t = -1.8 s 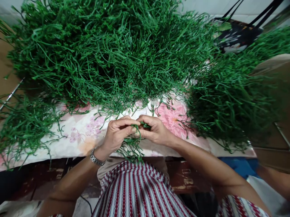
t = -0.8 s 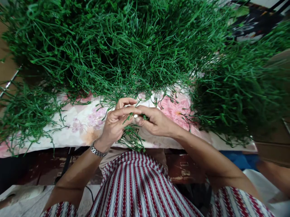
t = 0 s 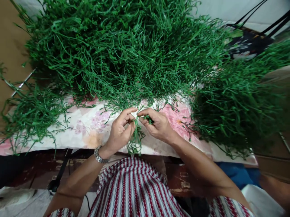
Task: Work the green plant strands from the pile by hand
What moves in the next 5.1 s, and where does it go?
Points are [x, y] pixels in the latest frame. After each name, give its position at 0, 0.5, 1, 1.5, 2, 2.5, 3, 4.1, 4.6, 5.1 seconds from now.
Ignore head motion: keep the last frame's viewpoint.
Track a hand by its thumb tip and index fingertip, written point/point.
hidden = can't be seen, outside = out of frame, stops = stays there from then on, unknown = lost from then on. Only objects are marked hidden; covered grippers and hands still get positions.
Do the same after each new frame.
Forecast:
tangled bunch of green strands: [135, 137] [129, 139] [133, 138] [126, 144] [124, 137] [129, 139] [139, 140] [98, 127] [109, 128] [105, 132]
handful of green plant tips: [149, 119] [142, 125] [144, 121] [143, 126] [151, 113] [150, 115] [147, 122] [174, 100] [164, 134] [155, 126]
left hand: [137, 121]/[139, 111] [133, 117]/[135, 118] [138, 116]/[139, 116] [136, 116]/[134, 121] [134, 116]/[133, 118] [135, 116]/[137, 117] [138, 113]/[138, 114] [113, 114]/[113, 113] [123, 116]/[123, 113] [120, 119]/[120, 116]
right hand: [142, 119]/[138, 117] [143, 124]/[139, 126] [138, 123]/[138, 122] [140, 126]/[139, 130] [145, 115]/[144, 120] [145, 118]/[146, 121] [139, 125]/[140, 126] [163, 98]/[163, 99] [154, 123]/[152, 120] [154, 123]/[151, 121]

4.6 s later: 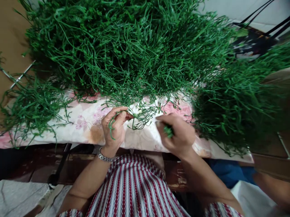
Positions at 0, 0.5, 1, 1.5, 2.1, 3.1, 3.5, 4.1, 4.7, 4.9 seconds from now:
tangled bunch of green strands: [112, 124] [108, 128] hidden hidden hidden hidden hidden hidden hidden hidden
handful of green plant tips: [168, 130] [157, 123] [154, 128] [153, 133] [151, 133] [148, 126] [154, 141] [154, 114] [156, 118] [152, 122]
small cluster of green strands: [143, 116] [142, 118] [141, 129] [141, 143] [141, 142] [142, 139] [129, 150] [146, 128] [150, 127] [146, 127]
left hand: [126, 112]/[126, 109] [123, 115]/[123, 112] [107, 115]/[110, 107] [137, 127]/[142, 128] [137, 130]/[142, 131] [136, 126]/[137, 130] [134, 130]/[134, 139] [144, 111]/[148, 113] [147, 114]/[148, 114] [143, 115]/[145, 120]
right hand: [157, 120]/[155, 116] [156, 119]/[154, 118] [157, 125]/[150, 123] [147, 128]/[144, 126] [145, 132]/[142, 128] [143, 127]/[140, 126] [154, 136]/[152, 141] [145, 115]/[148, 116] [150, 117]/[149, 119] [152, 119]/[149, 121]

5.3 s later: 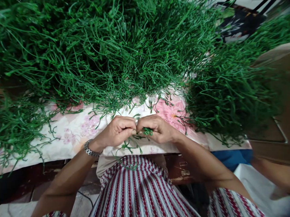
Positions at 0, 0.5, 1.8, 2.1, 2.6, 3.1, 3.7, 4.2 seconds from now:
handful of green plant tips: [147, 131] [141, 122] hidden hidden hidden hidden hidden hidden
small cluster of green strands: [131, 143] [139, 133] [143, 135] [140, 143] [135, 131] [137, 136] [131, 134] [130, 133]
left hand: [137, 129]/[132, 136] [134, 116]/[132, 123] [134, 118]/[135, 123] [133, 126]/[138, 126] [123, 123]/[126, 119] [133, 129]/[131, 129] [125, 128]/[127, 132] [126, 127]/[128, 131]
right hand: [140, 131]/[142, 135] [140, 120]/[136, 120] [217, 102]/[209, 96] [136, 128]/[135, 125] [137, 121]/[134, 121] [137, 126]/[133, 123] [134, 130]/[128, 126] [132, 130]/[131, 128]

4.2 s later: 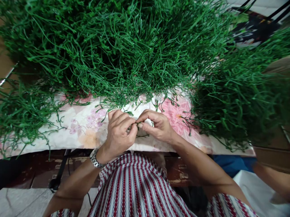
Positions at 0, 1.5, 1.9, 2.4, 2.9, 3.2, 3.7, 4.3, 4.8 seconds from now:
small cluster of green strands: [137, 128] [143, 155] [139, 155] [133, 133] [134, 138] [127, 137] [129, 133] [130, 130] [127, 126]
left hand: [133, 122]/[134, 126] [138, 145]/[128, 152] [137, 146]/[129, 154] [131, 129]/[130, 135] [128, 146]/[126, 156] [121, 140]/[127, 147] [125, 142]/[131, 145] [125, 132]/[127, 129] [122, 129]/[126, 128]
right hand: [139, 125]/[138, 123] [143, 147]/[142, 150] [143, 149]/[143, 153] [135, 132]/[132, 126] [138, 149]/[145, 151] [148, 128]/[151, 131] [133, 129]/[133, 127] [136, 133]/[138, 133] [134, 139]/[134, 135]

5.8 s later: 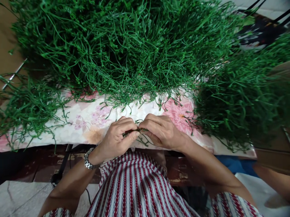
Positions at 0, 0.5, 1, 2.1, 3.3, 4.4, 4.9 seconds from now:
small cluster of green strands: [139, 133] [140, 134] [139, 137] [140, 131] [140, 133] [131, 132] [131, 132]
handful of green plant tips: hidden [151, 124] [148, 135] [150, 125] [148, 129] [152, 124] hidden
left hand: [138, 131]/[135, 137] [137, 131]/[136, 136] [136, 134]/[136, 143] [138, 125]/[140, 123] [141, 129]/[141, 128] [138, 128]/[134, 132] [135, 124]/[132, 128]
right hand: [143, 130]/[140, 129] [147, 124]/[146, 125] [141, 139]/[146, 141] [140, 126]/[140, 123] [143, 128]/[144, 128] [146, 125]/[145, 126] unknown

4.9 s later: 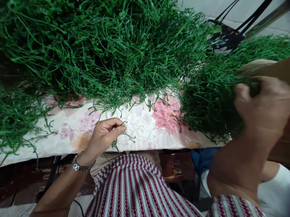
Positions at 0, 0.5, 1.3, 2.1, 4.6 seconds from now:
small cluster of green strands: [121, 135] [125, 131] [126, 128] [119, 140] hidden
left hand: [125, 127]/[122, 131] [128, 122]/[129, 123] [129, 124]/[127, 129] [123, 125]/[120, 130] [66, 124]/[60, 114]

